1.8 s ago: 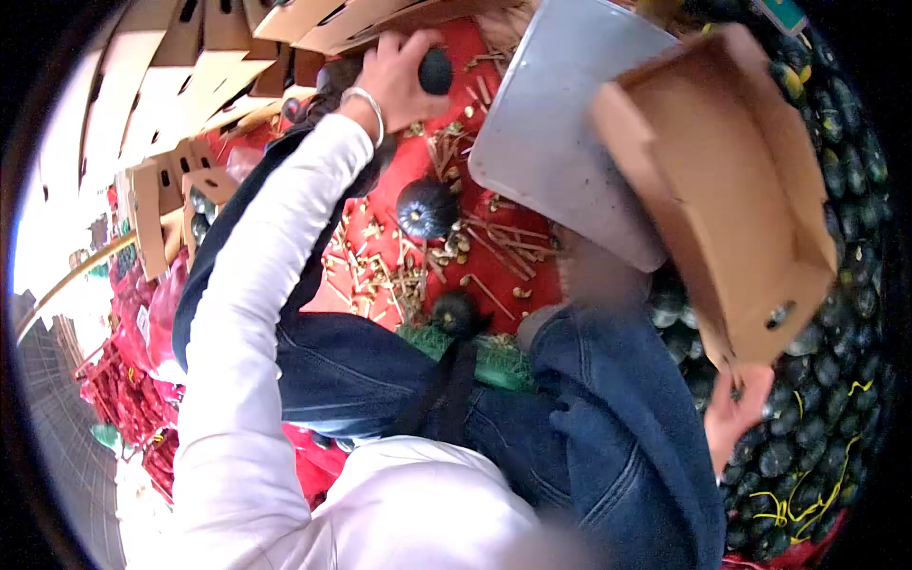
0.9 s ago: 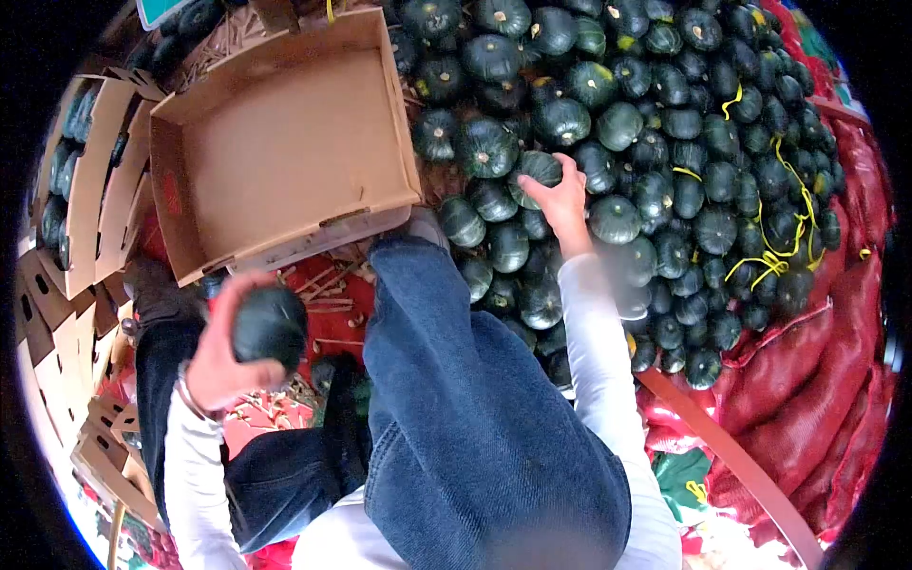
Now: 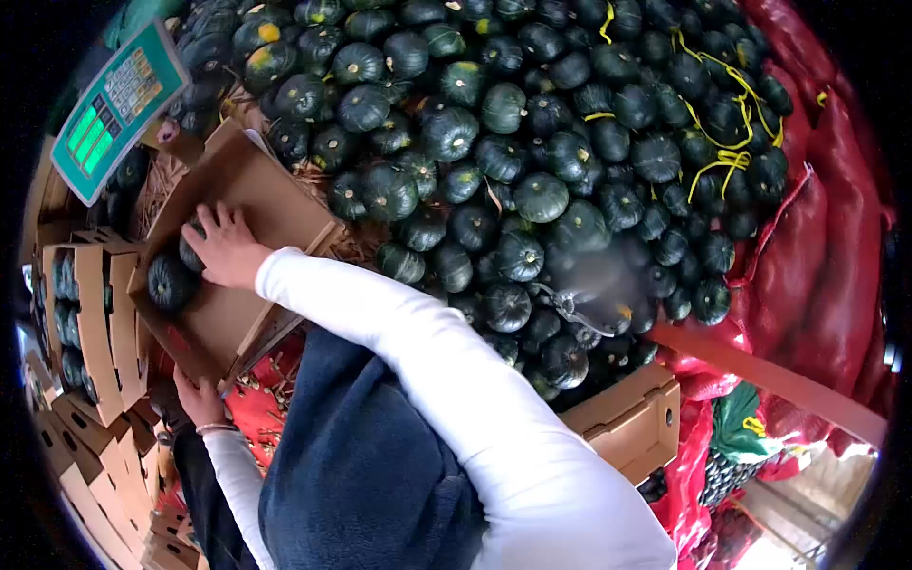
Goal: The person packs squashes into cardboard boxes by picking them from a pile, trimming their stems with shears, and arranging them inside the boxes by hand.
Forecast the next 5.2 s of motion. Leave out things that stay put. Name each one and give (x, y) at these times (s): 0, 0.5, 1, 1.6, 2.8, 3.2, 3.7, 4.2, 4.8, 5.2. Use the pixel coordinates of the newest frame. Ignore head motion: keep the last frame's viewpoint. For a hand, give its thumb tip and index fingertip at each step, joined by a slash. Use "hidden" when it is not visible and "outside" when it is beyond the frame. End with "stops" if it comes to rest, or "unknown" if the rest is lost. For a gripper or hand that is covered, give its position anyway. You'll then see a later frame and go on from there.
green squash with yellow patch: (542, 197) (490, 145) (343, 315) (206, 381) (197, 335) stops
dark green squash: (449, 133) (449, 133) (449, 133) (449, 133) (421, 111) (229, 336) (252, 307) stops
dark green squash: hidden hidden hidden hidden hidden (409, 143) (379, 143) (265, 333) (251, 322) (277, 261)
left hand: (200, 372)/(183, 355) (187, 364)/(158, 349) (276, 277)/(338, 258) (160, 390)/(186, 338) (200, 330)/(172, 309) (188, 345)/(205, 293) (216, 302)/(218, 272) (197, 319)/(252, 280) (204, 297)/(239, 272) (273, 256)/(247, 233)
right hand: (208, 271)/(191, 227) (491, 162)/(500, 131) (391, 156)/(385, 146) (327, 174)/(318, 134) (401, 131)/(415, 93) (379, 153)/(398, 130) (365, 133)/(374, 121) (384, 65)/(399, 29) (355, 36)/(351, 9) (360, 21)/(365, 24)

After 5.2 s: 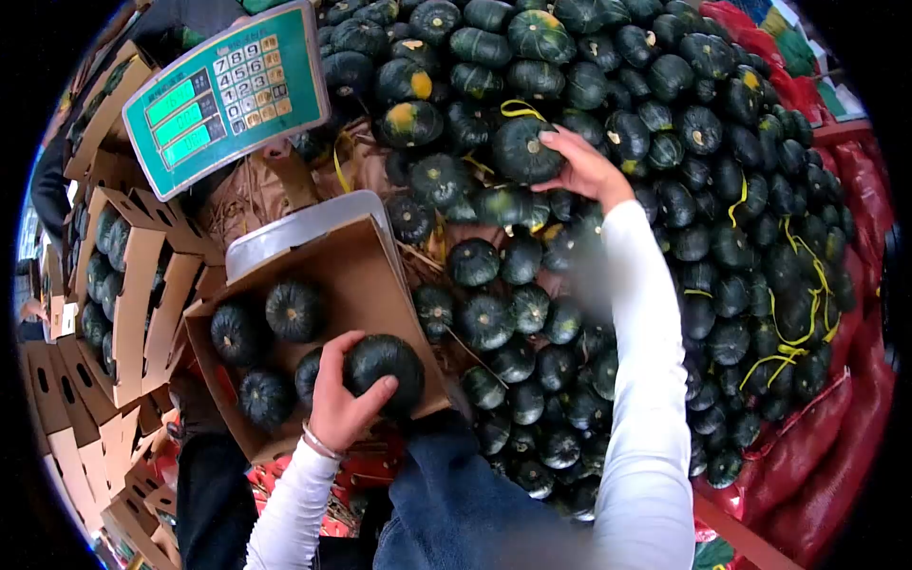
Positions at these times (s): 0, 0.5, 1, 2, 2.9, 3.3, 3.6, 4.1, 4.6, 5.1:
silver pruning shears: (636, 447) (636, 447) (636, 447) (604, 367) (539, 354) (477, 348) (449, 346) (623, 383) (554, 383) (554, 383)
dark green squash: (527, 150) (337, 278) (342, 272) (342, 272) (358, 273) (363, 326) (378, 341) (368, 294) (357, 296) (357, 296)
dark green squash: hidden hidden hidden (497, 234) (497, 234) (497, 234) (497, 234) (497, 234) (493, 217) (525, 254)
left hand: (391, 384)/(360, 338) (348, 424)/(340, 402) (275, 418)/(268, 394) (505, 477)/(500, 420) (364, 292)/(351, 236) (357, 348)/(348, 283) (401, 385)/(371, 307) (369, 290)/(354, 254) (368, 398)/(370, 383) (321, 320)/(296, 271)
right hand: (538, 136)/(532, 130) (346, 300)/(348, 253) (637, 484)/(646, 468) (654, 434)/(654, 412) (497, 403)/(510, 365) (490, 393)/(478, 358) (482, 389)/(465, 358) (560, 383)/(585, 347) (476, 231)/(492, 192) (559, 249)/(531, 246)

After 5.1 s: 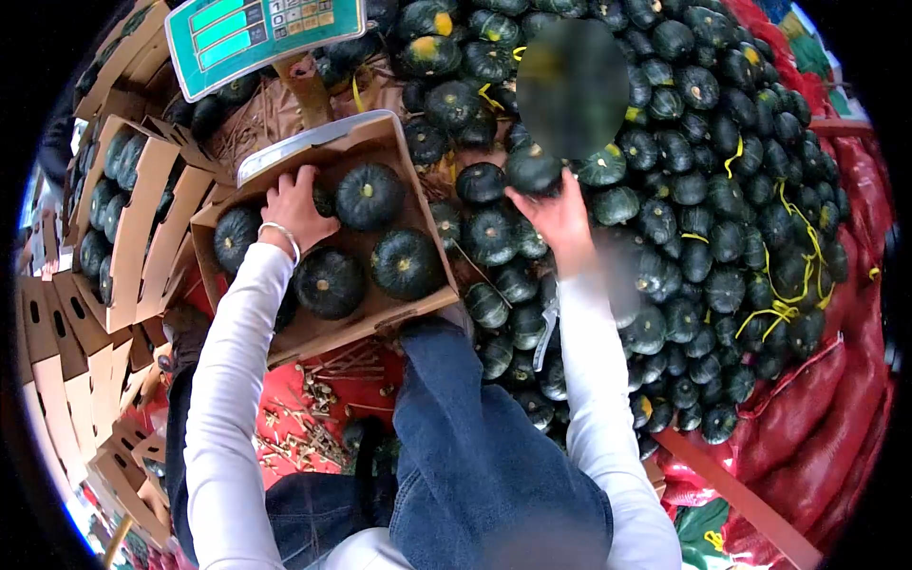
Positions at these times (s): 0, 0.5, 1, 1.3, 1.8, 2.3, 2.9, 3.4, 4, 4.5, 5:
dark green squash: (311, 207) (235, 300) outside hidden hidden hidden hidden hidden hidden hidden hidden
dark green squash: hidden hidden hidden hidden hidden (821, 343) (807, 337) (670, 365) (322, 377) (338, 413) (344, 398)
left hand: (333, 221)/(312, 175) (186, 274)/(215, 237) outside/(320, 554) outside outside (212, 423)/(229, 420) (233, 340)/(250, 338) (261, 390)/(267, 374) (262, 340)/(330, 287) (292, 399)/(338, 360) (352, 409)/(340, 381)
right hand: (567, 169)/(539, 168) (514, 227)/(500, 218) (298, 439)/(286, 388) outside/(249, 547) (445, 511)/(430, 491) (693, 286)/(710, 283) (796, 344)/(813, 325) (692, 349)/(668, 312) (572, 303)/(498, 291) (664, 326)/(681, 316) (659, 319)/(674, 302)

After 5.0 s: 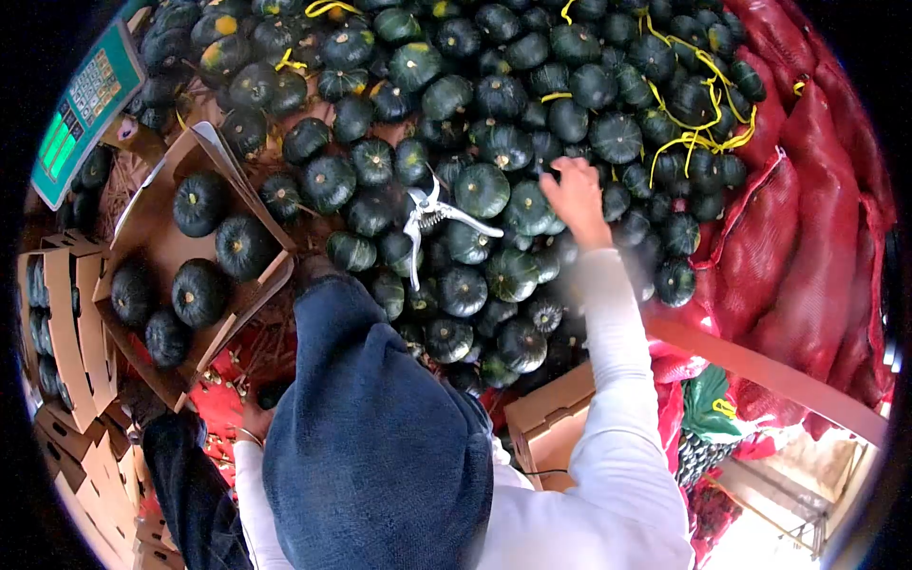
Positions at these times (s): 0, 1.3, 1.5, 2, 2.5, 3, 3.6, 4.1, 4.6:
green squash with yellow speckles: hidden (219, 282) (207, 312) hidden hidden hidden hidden hidden hidden
dark green squash: hidden hidden hidden hidden hidden (683, 237) (705, 209) (719, 206) (482, 197)
left hand: (283, 403)/(266, 381) (175, 265)/(226, 214) (163, 302)/(205, 253) (192, 359)/(219, 328) (231, 367)/(237, 351) (238, 364)/(237, 352) (239, 366)/(235, 353) (239, 370)/(234, 357) (215, 313)/(235, 272)
right hand: (539, 190)/(553, 167) (440, 234)/(452, 207) (447, 247)/(457, 224) (502, 356)/(520, 319) (450, 332)/(450, 283) (665, 273)/(692, 272) (682, 211)/(713, 228) (702, 203)/(725, 211) (508, 217)/(501, 172)

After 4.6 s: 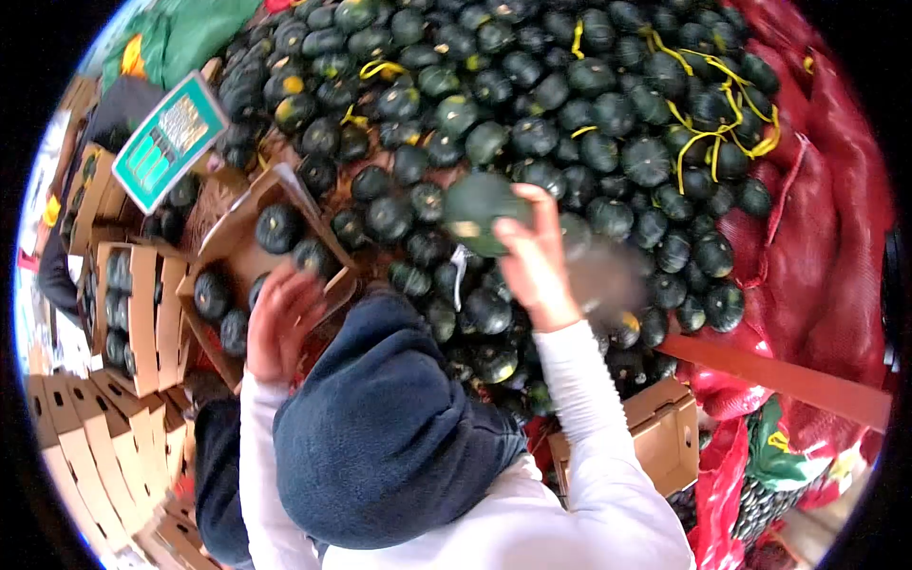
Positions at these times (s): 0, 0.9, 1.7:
silver pruning shears: (460, 264) (391, 254) (468, 242)
dark green squash: (484, 214) (278, 292) (247, 299)
left hand: (279, 296)/(299, 272) (233, 289)/(269, 261) (226, 282)/(223, 272)
right hand: (505, 228)/(503, 194) (419, 286)/(393, 249) (461, 272)/(471, 236)

